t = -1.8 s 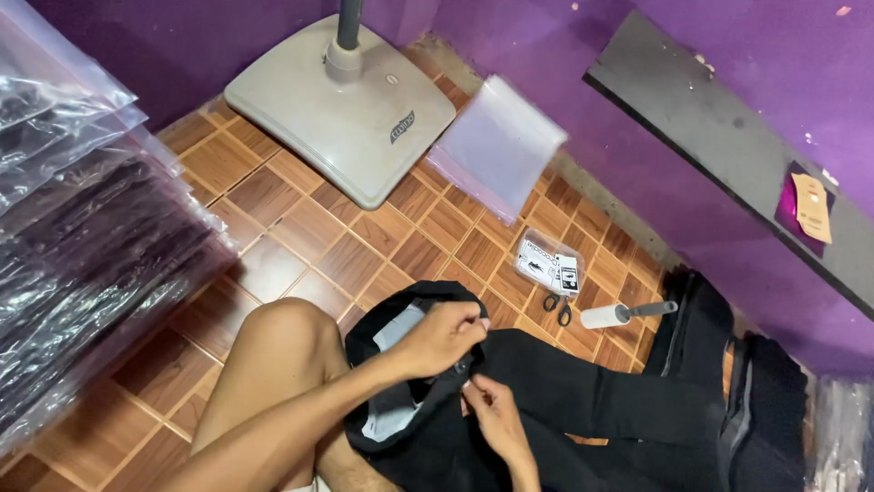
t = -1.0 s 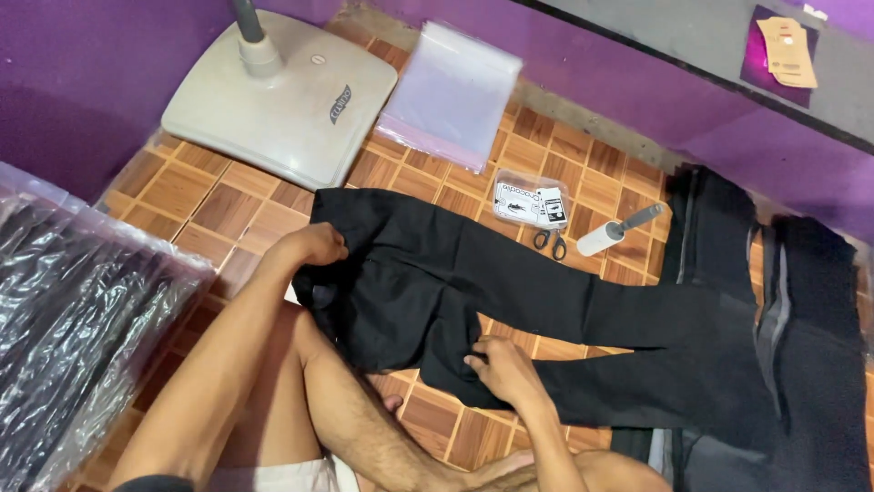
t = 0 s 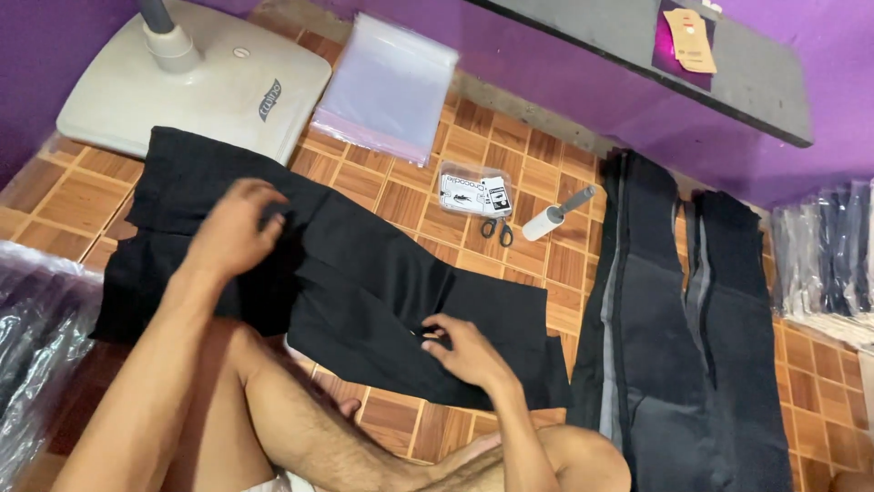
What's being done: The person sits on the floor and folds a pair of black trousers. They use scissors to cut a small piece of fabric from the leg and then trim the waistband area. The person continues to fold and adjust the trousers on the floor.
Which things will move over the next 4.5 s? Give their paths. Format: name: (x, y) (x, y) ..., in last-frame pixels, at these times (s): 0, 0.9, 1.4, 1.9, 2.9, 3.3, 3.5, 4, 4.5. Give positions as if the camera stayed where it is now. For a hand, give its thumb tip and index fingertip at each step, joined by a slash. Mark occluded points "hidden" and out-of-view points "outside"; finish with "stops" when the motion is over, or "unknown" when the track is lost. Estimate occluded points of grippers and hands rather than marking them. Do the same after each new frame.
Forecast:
black trousers: (335, 280) (318, 263) (326, 269) (332, 265) (433, 356) (445, 369) (441, 361) (434, 357) (438, 349)
left hand: (275, 224)/(281, 204) (401, 271)/(399, 259) (397, 338)/(405, 313) (374, 316)/(386, 285) (433, 447)/(456, 439) (425, 362)/(429, 342) (423, 356)/(430, 337) (429, 348)/(426, 344) (431, 334)/(432, 337)
right hand: (430, 346)/(423, 325) (520, 343)/(535, 333) (526, 325)/(534, 319) (559, 351)/(581, 336) (449, 345)/(469, 301) (467, 340)/(479, 307) (458, 337)/(465, 324) (467, 372)/(462, 350) (487, 313)/(498, 312)

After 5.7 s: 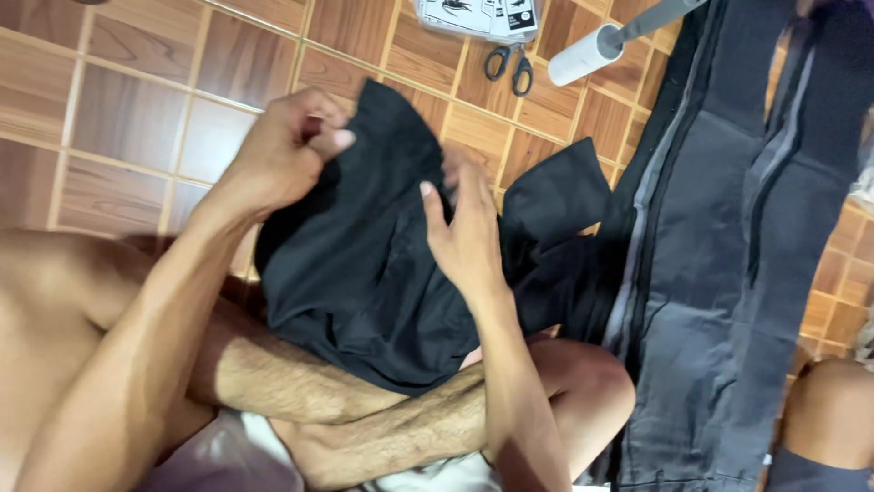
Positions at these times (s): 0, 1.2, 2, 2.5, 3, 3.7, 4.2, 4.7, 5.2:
black trousers: (403, 267) (443, 249) (418, 256) (429, 258) (428, 247) (418, 229) (412, 242) (410, 231) (405, 228)
left hand: (339, 145)/(344, 135) (375, 174)/(382, 149) (413, 174)/(405, 165) (399, 204)/(399, 132) (395, 160)/(385, 206) (355, 120)/(351, 66) (444, 227)/(433, 174) (419, 179)/(368, 164) (423, 183)/(431, 181)
right hand: (430, 193)/(444, 153) (545, 163)/(533, 162) (473, 185)/(455, 181) (508, 179)/(502, 158) (469, 212)/(483, 164) (524, 253)/(492, 155) (468, 267)/(448, 176) (486, 193)/(479, 161) (456, 220)/(463, 203)

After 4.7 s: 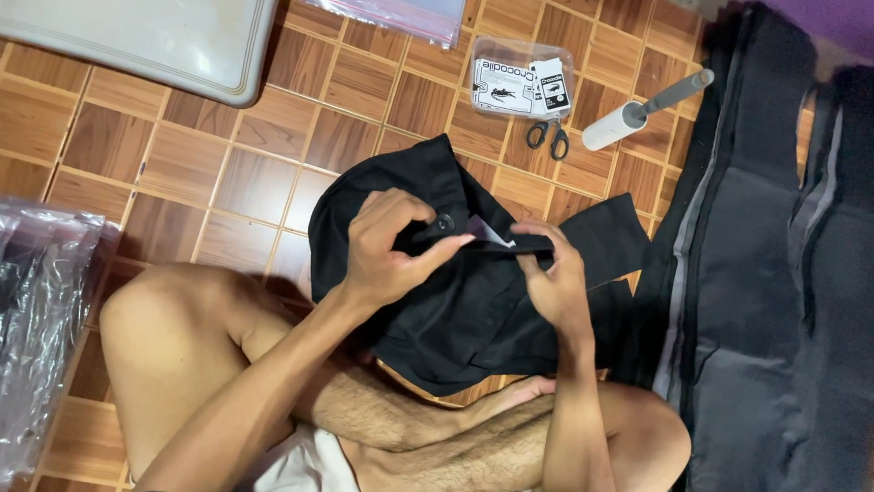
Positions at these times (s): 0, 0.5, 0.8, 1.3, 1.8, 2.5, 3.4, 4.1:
black trousers: (457, 280) (454, 277) (453, 269) (451, 269) (457, 271) (443, 254) (450, 250) (455, 257)
left hand: (467, 237)/(430, 227) (469, 241)/(474, 240) (449, 217)/(459, 219) (409, 183)/(415, 182) (450, 213)/(432, 192) (463, 316)/(486, 284) (479, 316)/(488, 304) (455, 337)/(501, 318)
right hand: (517, 252)/(511, 227) (494, 272)/(499, 258) (578, 231)/(581, 214) (527, 234)/(525, 215) (536, 229)/(526, 207) (546, 224)/(536, 203) (554, 227)/(565, 201) (551, 224)/(559, 219)

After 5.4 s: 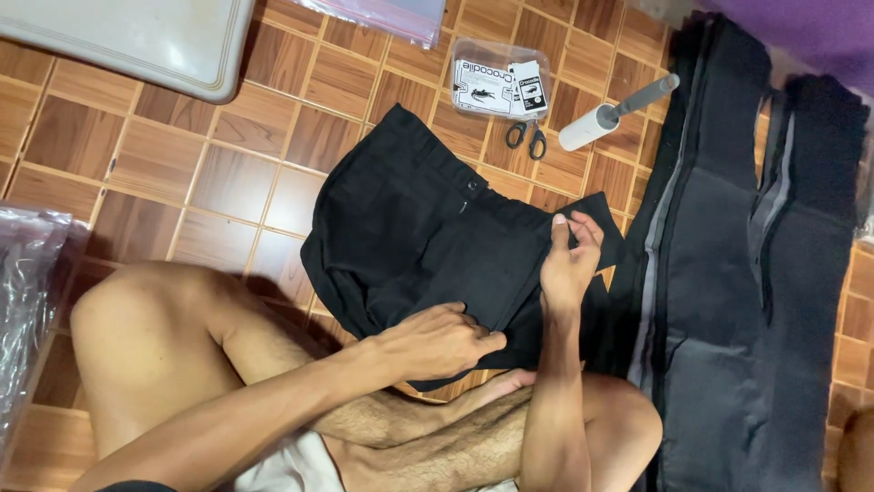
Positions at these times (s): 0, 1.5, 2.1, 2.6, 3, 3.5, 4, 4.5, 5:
black trousers: (437, 260) (456, 276) (486, 314) (490, 325) (474, 318) (472, 303) (475, 305) (487, 313) (487, 313)
left hand: (477, 354)/(497, 340) (362, 226)/(342, 200) (446, 279)/(439, 273) (434, 307)/(416, 303) (407, 294)/(394, 299) (408, 279)/(413, 252) (417, 272)/(414, 255) (450, 279)/(439, 260) (455, 264)/(443, 266)
right hand: (555, 221)/(553, 225) (479, 279)/(483, 259) (495, 253)/(500, 240) (500, 257)/(522, 217) (491, 258)/(503, 235) (520, 225)/(515, 246) (489, 232)/(500, 223) (489, 242)/(514, 220) (477, 244)/(508, 211)

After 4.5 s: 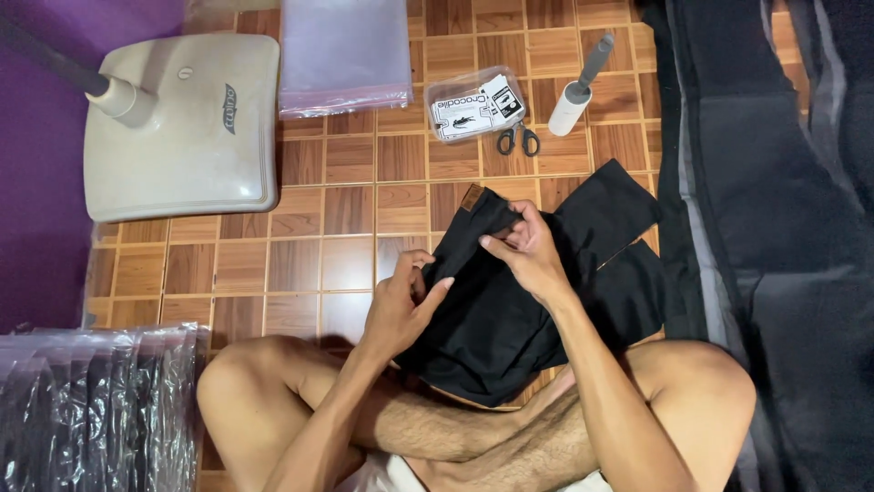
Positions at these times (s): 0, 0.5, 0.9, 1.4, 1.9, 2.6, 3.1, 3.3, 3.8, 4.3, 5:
black trousers: (498, 303) (498, 304) (502, 304) (499, 303) (491, 300) (476, 279) (438, 272) (435, 274) (422, 285) (422, 281) (440, 278)
left hand: (444, 283)/(430, 270) (441, 268)/(434, 274) (440, 280)/(446, 278) (426, 277)/(437, 252) (440, 297)/(433, 290) (371, 247)/(360, 242) (375, 250)/(379, 238) (432, 290)/(445, 253) (410, 281)/(384, 250) (412, 282)/(405, 257) (400, 279)/(385, 253)
right hand: (485, 243)/(500, 216) (471, 248)/(493, 211) (462, 267)/(503, 199) (474, 271)/(499, 189) (505, 227)/(511, 224) (554, 207)/(565, 198) (497, 243)/(490, 232) (479, 264)/(478, 228) (558, 270)/(572, 247) (443, 292)/(452, 300) (469, 280)/(490, 242)

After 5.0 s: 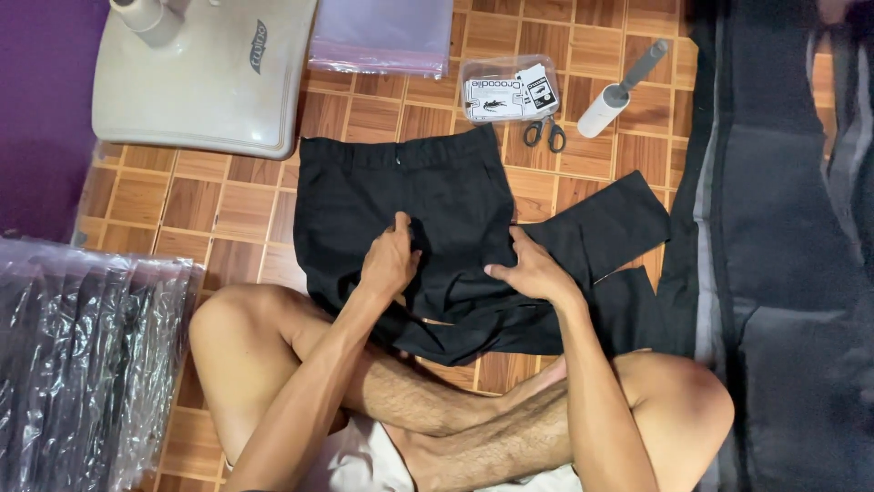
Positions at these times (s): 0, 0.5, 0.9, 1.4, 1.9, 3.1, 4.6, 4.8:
black trousers: (457, 260) (467, 261) (462, 264) (474, 272) (467, 273) (315, 223) (316, 209) (286, 215)
left hand: (416, 254)/(405, 226) (354, 299)/(352, 271) (313, 299)/(312, 276) (355, 284)/(382, 252) (400, 324)/(436, 294) (156, 184)/(138, 172) (348, 219)/(333, 179) (449, 303)/(429, 238)
right hand: (490, 266)/(514, 231) (520, 241)/(523, 218) (538, 253)/(548, 236) (550, 248)/(559, 237) (512, 314)/(503, 231) (506, 259)/(524, 229) (501, 229)/(528, 227) (468, 240)/(453, 226)

